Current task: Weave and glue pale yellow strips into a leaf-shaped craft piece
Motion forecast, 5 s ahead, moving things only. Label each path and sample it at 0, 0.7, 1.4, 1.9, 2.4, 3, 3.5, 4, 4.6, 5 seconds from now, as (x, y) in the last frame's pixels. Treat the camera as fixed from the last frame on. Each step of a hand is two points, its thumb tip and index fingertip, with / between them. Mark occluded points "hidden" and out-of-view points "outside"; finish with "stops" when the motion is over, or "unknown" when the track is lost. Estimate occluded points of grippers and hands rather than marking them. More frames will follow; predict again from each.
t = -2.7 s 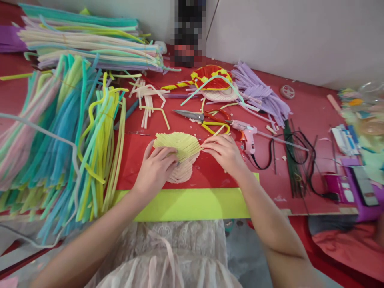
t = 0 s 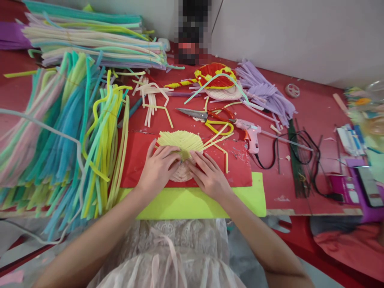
right hand: (194, 174)/(184, 161) (193, 173)/(184, 161) (193, 173)/(186, 161) (192, 174)/(188, 168) (192, 173)/(187, 165) (192, 173)/(187, 167) (192, 173)/(188, 168) (192, 173)/(187, 167) (192, 173)/(185, 163) (201, 169)/(197, 154)

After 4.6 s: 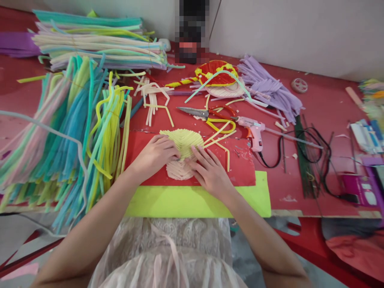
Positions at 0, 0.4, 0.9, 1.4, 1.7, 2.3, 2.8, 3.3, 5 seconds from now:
pink hot glue gun: (254, 130) (254, 130) (254, 130) (254, 130) (254, 130) (255, 129) (276, 121) (252, 145) (271, 142)
left hand: (179, 156)/(179, 158) (179, 157)/(181, 155) (180, 157)/(185, 152) (179, 157)/(184, 153) (185, 158)/(187, 149) (191, 160)/(192, 142) (198, 155)/(200, 152) (199, 149)/(200, 151) unknown
right hand: (193, 172)/(186, 162) (202, 168)/(198, 153) (197, 170)/(199, 147) (206, 165)/(206, 145) (237, 148)/(233, 141) (254, 133)/(259, 138) (276, 131)/(274, 131) (239, 156)/(256, 148) (254, 151)/(274, 147)

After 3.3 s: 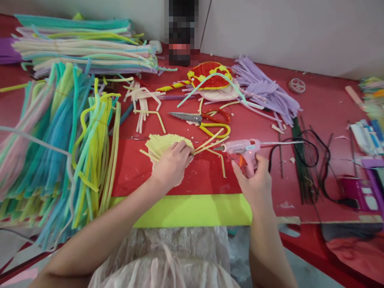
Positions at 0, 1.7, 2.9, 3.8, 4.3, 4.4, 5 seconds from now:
yellow and pink leaf-shaped craft piece: (168, 156) hidden (174, 163) stops
pink hot glue gun: (246, 151) (266, 149) (257, 148) (256, 149) (219, 150) (216, 150) (213, 149)
right hand: (232, 163)/(250, 154) (248, 158)/(269, 153) (240, 157)/(263, 151) (240, 160)/(259, 153) (214, 162)/(226, 153) (211, 161)/(222, 153) (209, 161)/(219, 152)

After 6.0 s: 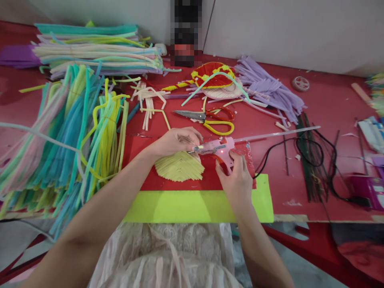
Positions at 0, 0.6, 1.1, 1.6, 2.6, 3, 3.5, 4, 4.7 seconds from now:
pink hot glue gun: (223, 150) (228, 153) (232, 156) (236, 160) (239, 128) stops
left hand: (199, 150)/(198, 147) (199, 151)/(198, 147) (199, 151)/(198, 147) (198, 150)/(198, 147) (201, 155)/(202, 153) (197, 157)/(200, 143) (182, 178)/(183, 160) stops
right hand: (219, 162)/(227, 153) (225, 166)/(232, 158) (228, 170)/(235, 162) (231, 174)/(239, 165) (237, 139)/(241, 135) (206, 157)/(203, 156) (208, 157)/(205, 157) (206, 159)/(204, 158) (206, 163)/(202, 162)

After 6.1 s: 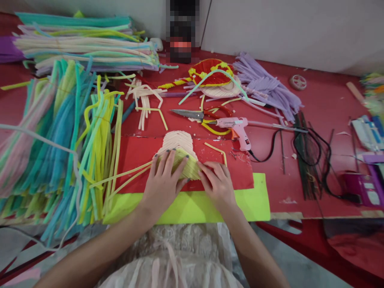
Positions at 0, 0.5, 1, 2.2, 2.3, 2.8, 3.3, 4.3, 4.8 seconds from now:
yellow and pink leaf-shaped craft piece: (179, 157) (180, 157) (179, 157) (178, 157) (178, 157) (177, 157) (178, 159) (175, 167) (177, 167)
left hand: (184, 177)/(187, 159) (185, 177)/(187, 158) (185, 179)/(189, 161) (180, 183)/(185, 164) (178, 183)/(183, 164) (178, 182)/(179, 163) (167, 176)/(164, 155) (158, 181)/(149, 160) (167, 190)/(171, 170)
right hand: (201, 173)/(197, 163) (198, 178)/(195, 164) (197, 178)/(195, 164) (194, 174)/(194, 159) (191, 174)/(192, 159) (180, 170)/(178, 161) (199, 171)/(194, 156) (204, 181)/(205, 161) (191, 184)/(190, 167)

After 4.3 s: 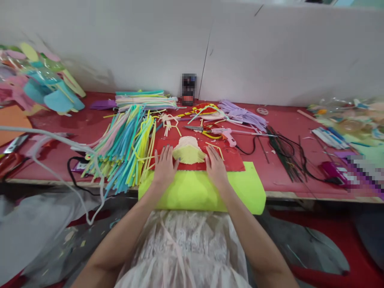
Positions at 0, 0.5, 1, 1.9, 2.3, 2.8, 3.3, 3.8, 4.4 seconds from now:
yellow and pink leaf-shaped craft piece: (188, 150) (189, 151) (189, 151) (188, 151) (187, 150) (187, 151) (188, 151) (190, 136) (188, 119)
left hand: (178, 160)/(173, 148) (183, 165)/(185, 155) (183, 165)/(186, 155) (183, 165)/(185, 155) (183, 165)/(185, 155) (181, 163)/(184, 153) (186, 136)/(184, 133) (194, 120)/(192, 119) (177, 110)/(175, 107)
right hand: (207, 158)/(206, 146) (199, 163)/(197, 152) (202, 162)/(200, 154) (199, 163)/(196, 154) (187, 160)/(187, 147) (185, 159)/(185, 148) (210, 150)/(207, 142) (223, 148)/(221, 140) (205, 128)/(197, 129)

